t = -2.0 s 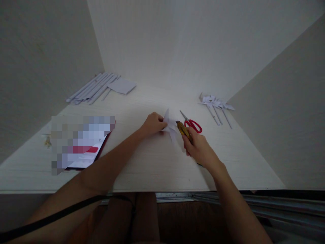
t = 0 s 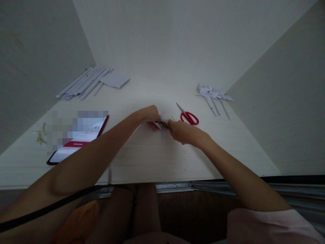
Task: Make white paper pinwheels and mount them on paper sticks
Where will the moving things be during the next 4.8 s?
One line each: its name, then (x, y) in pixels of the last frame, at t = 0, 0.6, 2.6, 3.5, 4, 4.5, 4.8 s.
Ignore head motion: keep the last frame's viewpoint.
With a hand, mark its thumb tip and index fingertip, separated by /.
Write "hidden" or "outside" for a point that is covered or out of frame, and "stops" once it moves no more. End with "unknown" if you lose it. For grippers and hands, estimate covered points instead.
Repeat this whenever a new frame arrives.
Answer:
white paper pinwheel: (164, 125) (163, 125) hidden (163, 102) (164, 101) (166, 105) (166, 105)
yellow utility knife: (167, 126) (166, 125) (120, 99) stops
right hand: (171, 128)/(169, 130) (173, 129)/(168, 129) (153, 70)/(150, 69) (165, 109)/(164, 110) (164, 108)/(163, 110) (174, 106)/(171, 101) (172, 104)/(168, 105)

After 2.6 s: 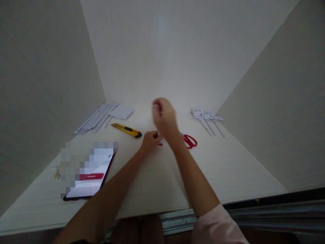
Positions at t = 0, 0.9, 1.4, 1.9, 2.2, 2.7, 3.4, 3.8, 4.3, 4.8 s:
right hand: (155, 110)/(153, 108) (166, 136)/(166, 136) (165, 135)/(165, 136) (173, 132)/(170, 128) (172, 131)/(168, 132) (170, 131)/(171, 136) (170, 130)/(170, 134) (171, 135)/(171, 131) (168, 135)/(167, 136) (168, 135)/(167, 137)

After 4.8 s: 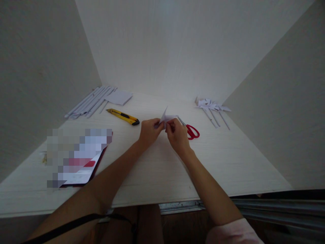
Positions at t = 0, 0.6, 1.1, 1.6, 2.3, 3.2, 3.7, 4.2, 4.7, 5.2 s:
white paper pinwheel: (167, 119) (166, 119) (167, 121) (165, 120) (166, 117) (159, 111) (153, 110) (159, 112) (160, 112) (189, 100)
left hand: (164, 122)/(164, 126) (163, 123)/(161, 127) (163, 125)/(161, 129) (163, 122)/(161, 127) (164, 121)/(164, 125) (156, 112)/(158, 118) (91, 96)/(95, 103) (99, 106)/(101, 107) (103, 105)/(101, 103) (123, 96)/(123, 98)
right hand: (167, 124)/(166, 126) (165, 124)/(165, 126) (165, 124)/(167, 125) (167, 123)/(168, 122) (170, 122)/(169, 122) (158, 114)/(160, 112) (157, 108)/(158, 109) (160, 112)/(161, 113) (161, 113)/(162, 113) (189, 101)/(188, 101)

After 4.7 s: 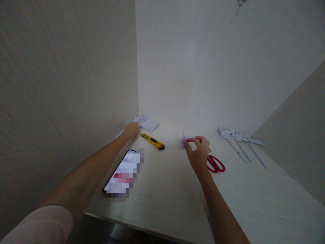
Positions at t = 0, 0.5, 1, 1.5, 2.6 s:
white paper pinwheel: (184, 141) (212, 133) (240, 136) (243, 133) (239, 133)
rolled white paper stick: hidden (171, 112) (201, 139) (205, 144) (205, 147)
left hand: (139, 130)/(137, 128) (160, 128)/(159, 129) (188, 158)/(188, 155) (188, 160)/(190, 159) (189, 161)/(191, 159)
right hand: (186, 142)/(186, 142) (212, 135)/(211, 134) (242, 138)/(239, 136) (242, 136)/(239, 135) (238, 136)/(236, 135)

